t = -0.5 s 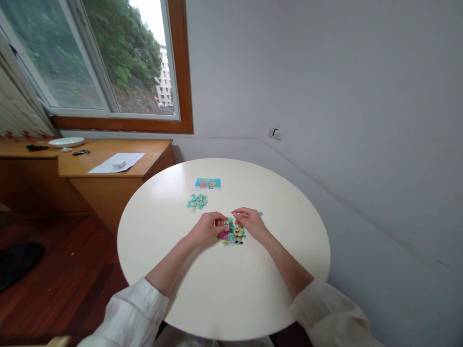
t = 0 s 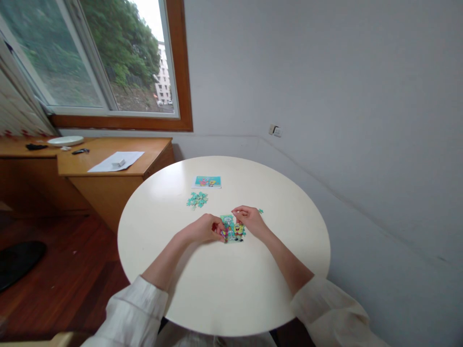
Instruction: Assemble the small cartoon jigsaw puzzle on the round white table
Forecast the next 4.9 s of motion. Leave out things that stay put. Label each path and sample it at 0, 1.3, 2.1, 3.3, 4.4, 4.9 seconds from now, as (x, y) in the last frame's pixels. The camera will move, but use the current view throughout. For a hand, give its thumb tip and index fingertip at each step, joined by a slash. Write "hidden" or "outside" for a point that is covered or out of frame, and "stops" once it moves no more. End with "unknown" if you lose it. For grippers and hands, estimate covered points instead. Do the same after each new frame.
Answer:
pink and teal jigsaw piece: (234, 213) (245, 210) stops
left hand: (225, 242)/(222, 236) (224, 248)/(221, 239) (224, 249)/(221, 240) (224, 234)/(220, 234) (206, 213)/(209, 211) (210, 210)/(210, 210)
right hand: (232, 212)/(232, 213) (226, 231)/(227, 229) (225, 237)/(221, 239) (227, 235)/(222, 236) (245, 211)/(245, 209) (243, 212)/(245, 212)

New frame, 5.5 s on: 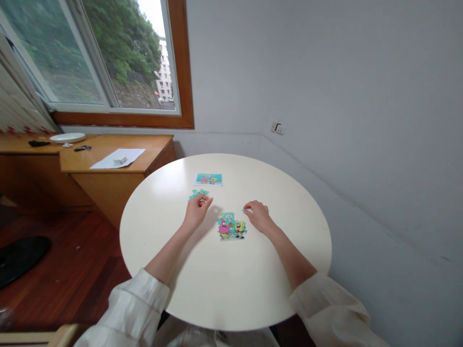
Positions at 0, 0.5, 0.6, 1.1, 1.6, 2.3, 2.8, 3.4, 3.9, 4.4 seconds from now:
pink and teal jigsaw piece: (245, 209) (245, 209) (244, 209) (243, 208) (242, 208) (242, 207) (242, 208) (241, 208) (241, 207) (231, 210)
left hand: (214, 198)/(209, 205) (210, 195)/(210, 202) (212, 197)/(210, 203) (219, 208)/(213, 206) (219, 203)/(207, 205) (218, 205)/(213, 203) (221, 207)/(211, 205) (223, 210)/(217, 203) (220, 202)/(211, 208) (225, 219)/(228, 208)
right hand: (246, 211)/(244, 210) (245, 211)/(244, 209) (245, 211)/(242, 209) (243, 209)/(242, 209) (242, 209)/(241, 209) (242, 210)/(241, 209) (241, 210)/(241, 209) (241, 210)/(240, 209) (241, 210)/(240, 210) (232, 213)/(233, 209)

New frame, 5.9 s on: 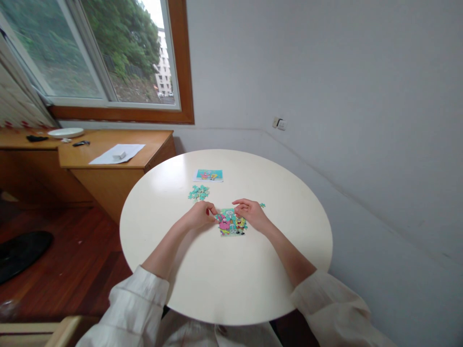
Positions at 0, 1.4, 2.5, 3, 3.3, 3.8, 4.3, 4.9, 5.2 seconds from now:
left hand: (218, 221)/(215, 218) (215, 224)/(213, 222) (215, 224)/(214, 221) (220, 217)/(215, 220) (216, 215)/(214, 219) (215, 212)/(213, 217) stops
right hand: (234, 211)/(232, 206) (227, 223)/(217, 222) (226, 223)/(217, 223) (227, 222)/(217, 224) (227, 223)/(218, 224) (240, 203)/(234, 204) (273, 200)/(268, 198) (262, 204)/(264, 205) (261, 205)/(264, 205)

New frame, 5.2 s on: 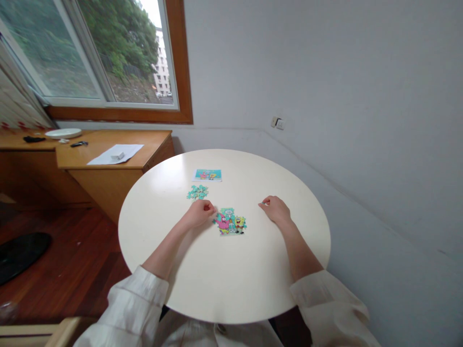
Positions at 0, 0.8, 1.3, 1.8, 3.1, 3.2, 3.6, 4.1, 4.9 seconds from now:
teal jigsaw piece: (261, 204) (262, 203) (256, 201) (251, 202) (248, 200) stops
left hand: (215, 210)/(211, 215) (216, 209)/(212, 215) (217, 209)/(213, 215) (217, 209)/(212, 214) (217, 209)/(213, 214) (217, 209)/(213, 215) (218, 209)/(213, 215) (218, 209)/(214, 215) (231, 239)/(233, 212)
right hand: (260, 204)/(263, 204) (260, 204)/(261, 201) (254, 202)/(252, 201) (250, 201)/(249, 202) (250, 200)/(245, 197) (249, 200)/(245, 198) (248, 203)/(245, 200) stops

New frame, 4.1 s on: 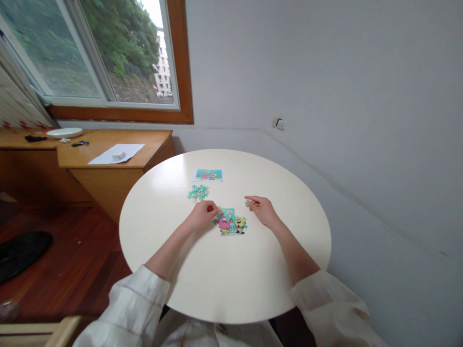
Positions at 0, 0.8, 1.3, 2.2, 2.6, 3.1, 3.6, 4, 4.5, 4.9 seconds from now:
teal jigsaw piece: (247, 203) (248, 204) (246, 208) (244, 213) stops
left hand: (219, 209)/(215, 215) (232, 239)/(234, 212) (229, 227)/(228, 211) stops
right hand: (247, 203)/(243, 200) (247, 204)/(244, 202) (244, 206)/(246, 206) (241, 212)/(246, 214) stops

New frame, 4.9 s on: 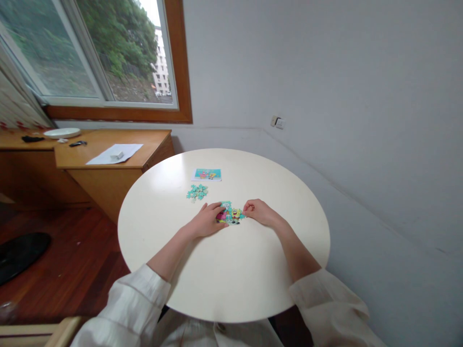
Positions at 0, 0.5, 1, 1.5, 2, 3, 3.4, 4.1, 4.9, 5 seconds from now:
right hand: (242, 214)/(244, 214) (242, 214)/(244, 214) (243, 214)/(245, 215) (245, 201)/(248, 204) (246, 202)/(245, 202) (245, 202)/(244, 203) (245, 203)/(244, 203) (245, 203)/(244, 203) stops

